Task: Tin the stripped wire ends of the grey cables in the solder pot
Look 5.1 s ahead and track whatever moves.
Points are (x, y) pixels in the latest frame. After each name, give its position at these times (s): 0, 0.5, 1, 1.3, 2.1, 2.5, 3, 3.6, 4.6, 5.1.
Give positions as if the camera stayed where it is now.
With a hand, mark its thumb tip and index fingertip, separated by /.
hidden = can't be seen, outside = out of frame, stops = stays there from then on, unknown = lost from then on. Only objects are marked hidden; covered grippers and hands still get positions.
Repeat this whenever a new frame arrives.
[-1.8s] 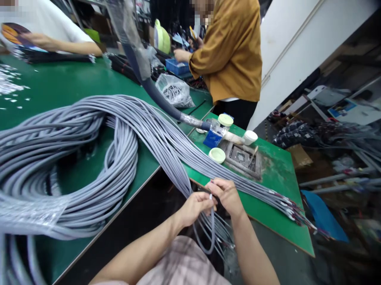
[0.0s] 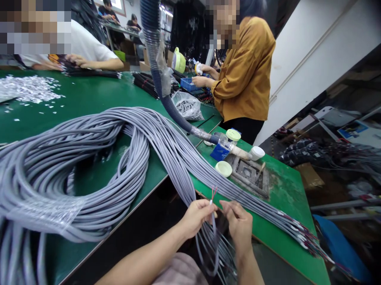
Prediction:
grey cable with stripped wire ends: (216, 249) (215, 243) (219, 239) (218, 240) (220, 240) (273, 237) (261, 190) (255, 184) (268, 185) (264, 183)
left hand: (216, 204)/(216, 210) (212, 198)/(214, 202) (215, 201)/(215, 205) (215, 202)/(216, 204) (211, 190)/(212, 196) (208, 189)/(210, 188) (203, 188)/(205, 184) (203, 188)/(206, 184) (210, 186)/(213, 181) (210, 186)/(213, 181)
right hand: (224, 203)/(219, 203) (221, 197)/(217, 197) (213, 188)/(213, 191) (215, 186)/(213, 191) (216, 209)/(207, 200) (245, 184)/(240, 177) (242, 158)/(237, 160) (237, 156)/(233, 159) (270, 163)/(265, 166) (264, 162)/(259, 165)

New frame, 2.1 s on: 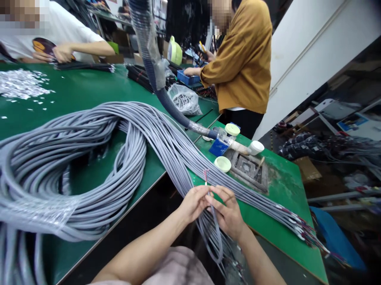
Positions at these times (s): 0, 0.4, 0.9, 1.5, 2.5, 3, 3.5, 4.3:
grey cable with stripped wire ends: (219, 236) (271, 232) (260, 185) (254, 179) (267, 180) (263, 178) (283, 194) (278, 217)
left hand: (210, 186)/(211, 192) (206, 185)/(208, 184) (201, 184)/(204, 180) (202, 184)/(204, 180) (208, 182)/(212, 177) (209, 182)/(212, 177) (209, 181)/(212, 177) (207, 144)/(206, 141)
right hand: (215, 205)/(206, 197) (244, 179)/(239, 173) (241, 154)/(236, 155) (236, 151)/(232, 155) (269, 158)/(265, 161) (263, 157)/(258, 159) (269, 161)/(263, 162) (260, 176)/(253, 175)

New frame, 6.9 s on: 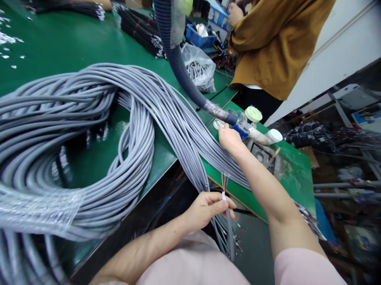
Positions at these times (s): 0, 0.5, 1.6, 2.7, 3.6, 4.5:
grey cable with stripped wire ends: (231, 234) (245, 242) (250, 247) (253, 249) (253, 251) (254, 247)
left hand: (230, 202)/(235, 208) (242, 196)/(241, 194) (241, 195)/(238, 203) (246, 195)/(236, 201) (246, 196)/(236, 198) (245, 199)/(240, 200)
right hand: (224, 134)/(221, 133) (233, 211)/(237, 224) (239, 214)/(235, 226) (240, 216)/(235, 227) (240, 216)/(234, 213) (248, 201)/(246, 201)

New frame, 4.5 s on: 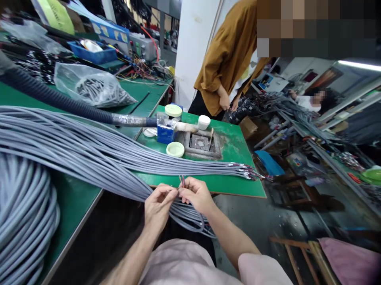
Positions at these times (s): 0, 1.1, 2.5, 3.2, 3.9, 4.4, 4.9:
grey cable with stripped wire ends: (193, 227) (207, 185) (216, 181) (191, 223) (190, 226) (191, 225) (191, 223)
left hand: (176, 190)/(175, 193) (166, 185)/(168, 181) (167, 184)/(168, 181) (172, 193)/(173, 194) (172, 192)/(171, 199) (170, 195)/(166, 190) (166, 194)/(167, 193)
right hand: (178, 190)/(180, 191) (181, 147)/(181, 150) (201, 146)/(205, 149) (170, 197)/(175, 197) (173, 199)/(179, 208) (175, 197)/(178, 204) (176, 194)/(178, 200)

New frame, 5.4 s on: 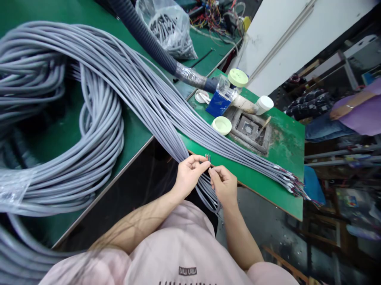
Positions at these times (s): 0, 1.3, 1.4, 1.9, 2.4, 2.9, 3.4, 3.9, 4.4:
grey cable with stripped wire ends: (218, 206) (217, 203) (217, 203) (218, 201) (220, 196) (246, 173) (246, 170) (254, 168) (252, 167)
left hand: (210, 162)/(207, 161) (208, 166)/(204, 166) (209, 172)/(205, 170) (209, 166)/(207, 167) (212, 162)/(210, 165) (205, 156)/(206, 156) stops
right hand: (210, 169)/(210, 176) (208, 168)/(208, 178) (210, 167)/(209, 181) (211, 168)/(211, 171) (215, 159)/(215, 164) (230, 123)/(232, 130) (225, 123)/(225, 126) (256, 125)/(258, 130) (254, 128)/(255, 131)

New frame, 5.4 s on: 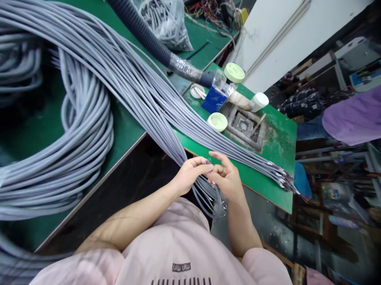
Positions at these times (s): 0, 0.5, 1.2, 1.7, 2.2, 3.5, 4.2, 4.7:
grey cable with stripped wire ends: (218, 202) (222, 207) (223, 215) (222, 215) (233, 226) (236, 158) (250, 170) (261, 170)
left hand: (215, 165)/(209, 169) (217, 167)/(212, 172) (226, 179)/(219, 177) (224, 176)/(217, 177) (228, 178)/(224, 174) (227, 159)/(227, 155) (232, 165)/(228, 164) (232, 180)/(230, 177)
right hand: (205, 172)/(209, 154) (211, 177)/(214, 157) (213, 183)/(217, 162) (212, 183)/(216, 161) (244, 189)/(248, 174) (236, 195)/(231, 191) (222, 192)/(218, 183) (295, 192)/(283, 181)

